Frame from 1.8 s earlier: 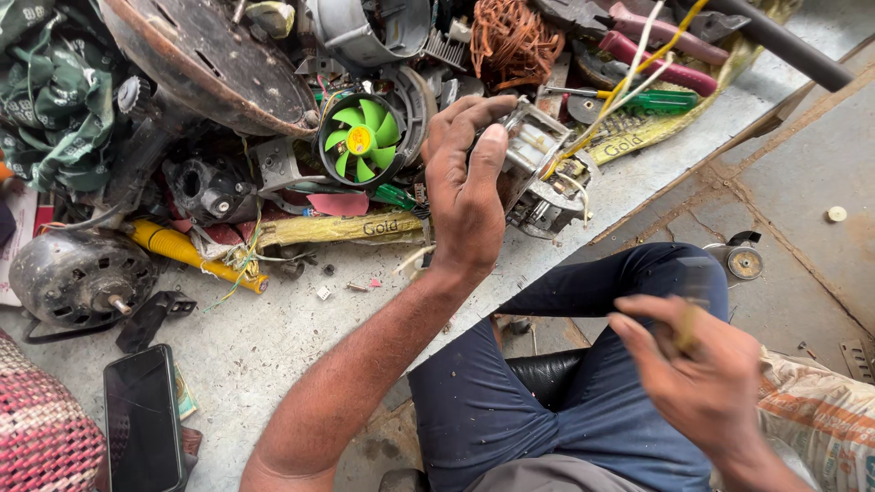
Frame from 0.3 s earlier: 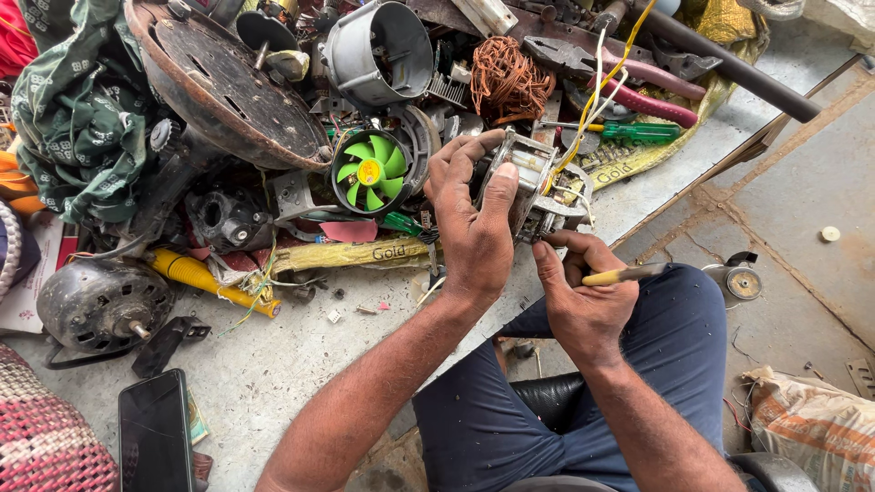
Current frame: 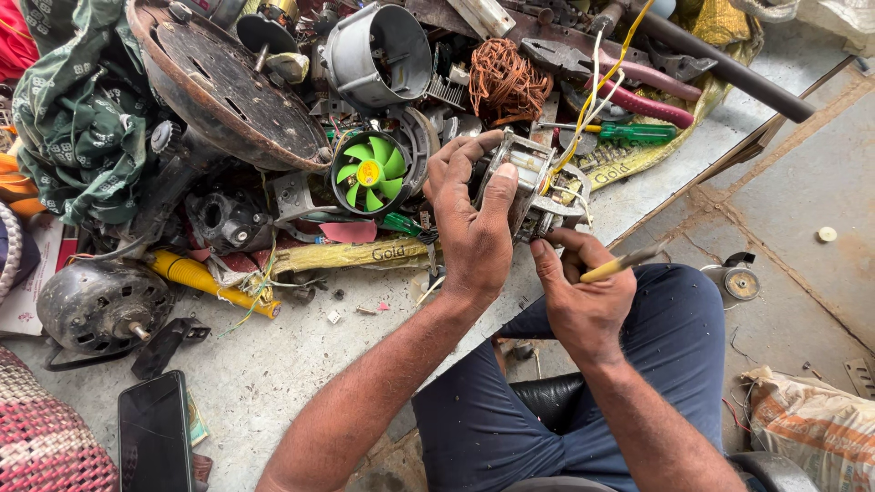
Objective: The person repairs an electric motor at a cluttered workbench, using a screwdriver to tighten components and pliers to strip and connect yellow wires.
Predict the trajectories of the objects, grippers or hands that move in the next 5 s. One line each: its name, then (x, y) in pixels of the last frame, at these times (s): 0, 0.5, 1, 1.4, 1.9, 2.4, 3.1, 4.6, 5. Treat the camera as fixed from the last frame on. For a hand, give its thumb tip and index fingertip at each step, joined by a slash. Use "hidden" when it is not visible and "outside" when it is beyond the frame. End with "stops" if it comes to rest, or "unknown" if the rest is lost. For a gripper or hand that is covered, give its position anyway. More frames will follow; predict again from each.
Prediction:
small electric motor with yellow and white wires: (536, 186) (533, 186) (531, 185) (530, 189) (496, 216) (511, 241) (526, 230) (511, 240) (511, 242)
long yellow screwdriver with green handle: (602, 272) (615, 270) (841, 258) (824, 209) (839, 182) (746, 266) (606, 337) (613, 350) (615, 352)
left hand: (508, 175)/(500, 144) (510, 174)/(500, 145) (561, 185)/(502, 138) (546, 194)/(509, 132) (489, 250)/(440, 168) (488, 245)/(450, 139) (536, 196)/(525, 166) (533, 206)/(515, 202) (532, 206)/(514, 201)
right hand: (537, 247)/(547, 235) (543, 251)/(553, 234) (802, 240)/(797, 219) (713, 165)/(725, 157) (808, 169)/(776, 183) (728, 323)/(735, 282) (664, 407)/(668, 364) (678, 425)/(683, 390) (679, 426)/(686, 392)

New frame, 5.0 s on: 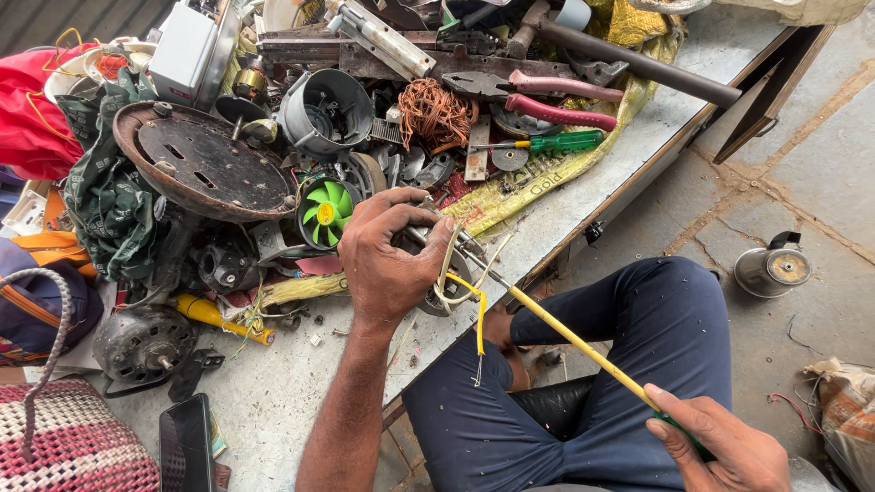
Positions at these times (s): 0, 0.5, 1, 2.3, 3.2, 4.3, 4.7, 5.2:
long yellow screwdriver with green handle: (582, 347) (584, 347) (632, 320) (614, 347) (613, 354) (611, 359) stops
left hand: (450, 223)/(434, 221) (451, 224)/(435, 221) (448, 224)/(434, 220) (460, 237)/(442, 230) (463, 239)/(441, 229) (469, 244)/(439, 232) (459, 236)/(437, 239) (451, 226)/(442, 234)
right hand: (649, 420)/(654, 385) (656, 424)/(653, 385) (724, 382)/(700, 339) (726, 424)/(695, 387) (720, 430)/(689, 395) (722, 444)/(697, 403) (722, 444)/(698, 407) (700, 439)/(686, 393)

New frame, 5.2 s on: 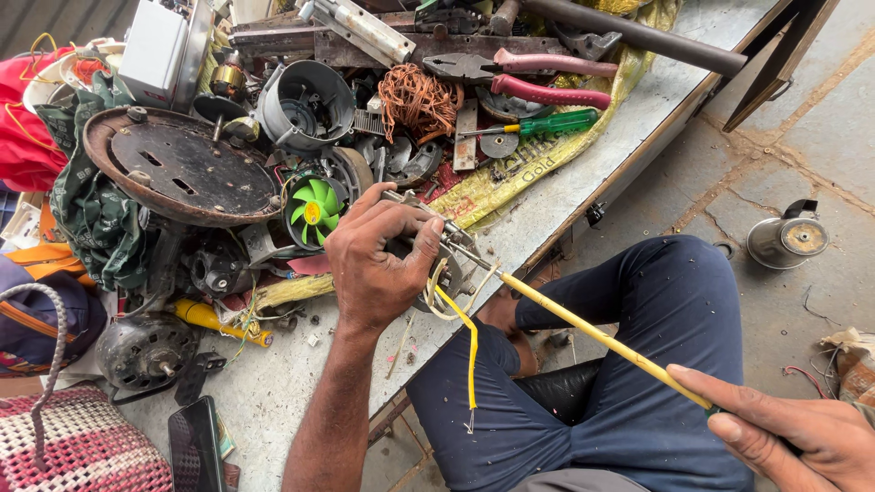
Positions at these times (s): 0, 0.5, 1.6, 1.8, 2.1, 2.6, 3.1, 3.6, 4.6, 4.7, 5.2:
small electric motor with yellow and white wires: (428, 251) (431, 252) (446, 257) (444, 258) (440, 259) (433, 256) (428, 258) (431, 253) (425, 248) stops
long yellow screwdriver with green handle: (610, 342) (615, 338) (644, 328) (644, 323) (644, 320) (651, 298) (654, 290) (655, 288) (644, 194) (634, 172) (547, 155)
left hand: (437, 217)/(428, 226) (437, 216)/(429, 223) (434, 270)/(435, 227) (476, 301)/(439, 225) (444, 255)/(440, 222) (419, 254)/(427, 214) (413, 253)/(422, 217) (414, 253)/(423, 214) (410, 255)/(418, 215) (410, 254)/(416, 214) (394, 253)/(411, 219)
right hand: (706, 420)/(691, 373) (712, 425)/(687, 370) (727, 382)/(752, 336) (724, 376)/(746, 347) (717, 366)/(755, 332) (699, 328)/(696, 289) (675, 284)/(675, 273) (650, 285)/(649, 269) (626, 184)/(627, 185) (614, 166)/(608, 163) (546, 158)/(524, 144)

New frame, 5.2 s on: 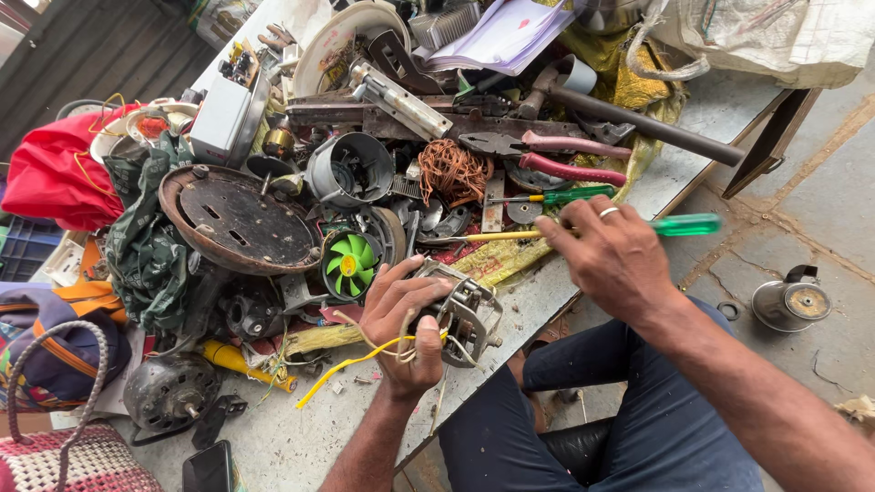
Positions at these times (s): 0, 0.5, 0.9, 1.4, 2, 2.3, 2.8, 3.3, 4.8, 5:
small electric motor with yellow and white wires: (457, 312) (461, 314) (460, 316) (459, 320) (463, 321) (464, 321) (460, 322) (461, 325) (473, 349) (471, 341)
pliers with pink handles: (541, 153) (541, 153) (541, 153) (541, 153) (541, 153) (541, 153) (541, 153) (541, 153) (573, 170) (571, 157)
left hand: (432, 319)/(446, 287) (426, 313)/(444, 284) (425, 314)/(444, 286) (427, 316)/(447, 290) (427, 316)/(447, 289) (430, 316)/(449, 291) (431, 319)/(450, 292) (430, 319)/(450, 292) (481, 348)/(460, 304) (468, 336)/(453, 300)
right hand: (568, 233)/(548, 219) (482, 383)/(493, 310) (489, 358)/(485, 321) (487, 360)/(487, 327) (495, 323)/(487, 302) (492, 323)/(490, 307) (501, 314)/(489, 305) (494, 315)/(483, 302) (570, 201)/(585, 150) (571, 191)/(586, 149)

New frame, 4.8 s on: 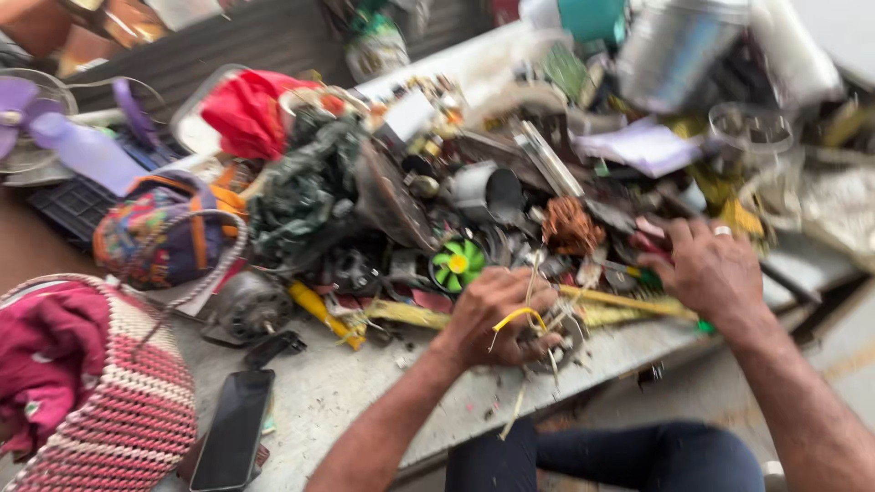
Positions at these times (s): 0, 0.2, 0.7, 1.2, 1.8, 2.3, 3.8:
small electric motor with yellow and white wires: (550, 336) (549, 330) (562, 291) (567, 306) (560, 306) (558, 307) (570, 308)
pliers with pink handles: (648, 242) (643, 235) (731, 188) (659, 399) (671, 382) (667, 389) (704, 348)
left hand: (559, 337)/(550, 297) (550, 324)/(544, 292) (569, 276)/(545, 270) (564, 298)/(555, 271) (564, 305)/(555, 279) (568, 323)/(561, 286) (575, 306)/(563, 278)
right hand: (643, 262)/(667, 228) (639, 258)/(660, 232) (708, 222)/(706, 220) (653, 425)/(644, 421) (692, 418)/(683, 418) (695, 426)/(671, 415) (720, 362)/(723, 319)

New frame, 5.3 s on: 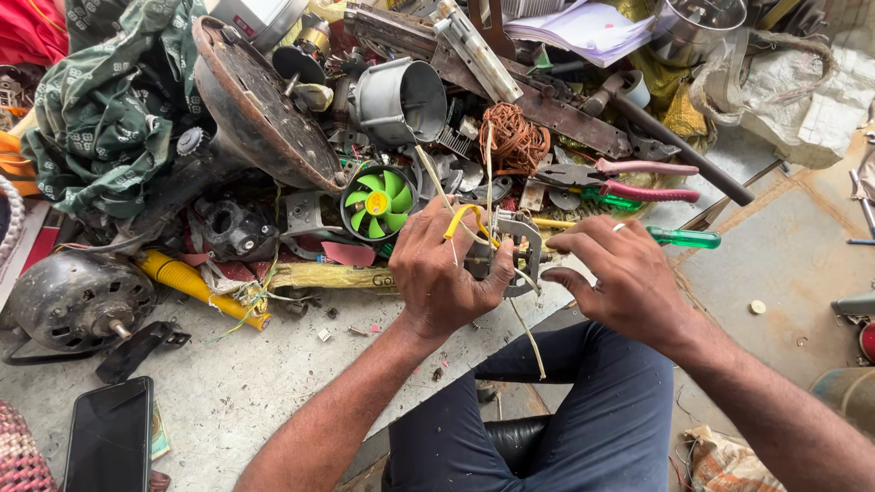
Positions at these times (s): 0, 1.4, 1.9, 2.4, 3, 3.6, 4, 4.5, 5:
small electric motor with yellow and white wires: (502, 253) (491, 241) (500, 236) (490, 239) (496, 237) (498, 241) (496, 249) (494, 265) (495, 285)
pliers with pink handles: (612, 179) (612, 179) (612, 179) (612, 179) (612, 179) (612, 179) (602, 190) (624, 187) (613, 364)
left hand: (506, 241)/(481, 212) (491, 232)/(453, 222) (506, 242)/(465, 222) (488, 231)/(460, 210) (495, 233)/(467, 215) (498, 235)/(468, 217) (495, 239)/(467, 220) (486, 264)/(464, 246) (482, 284)/(479, 253)
right hand: (548, 279)/(553, 245) (546, 236)/(531, 216) (545, 227)/(539, 221) (539, 235)/(529, 226) (542, 242)/(534, 226) (541, 242)/(541, 235) (591, 211)/(602, 165) (632, 215)/(648, 165) (597, 384)/(592, 379)

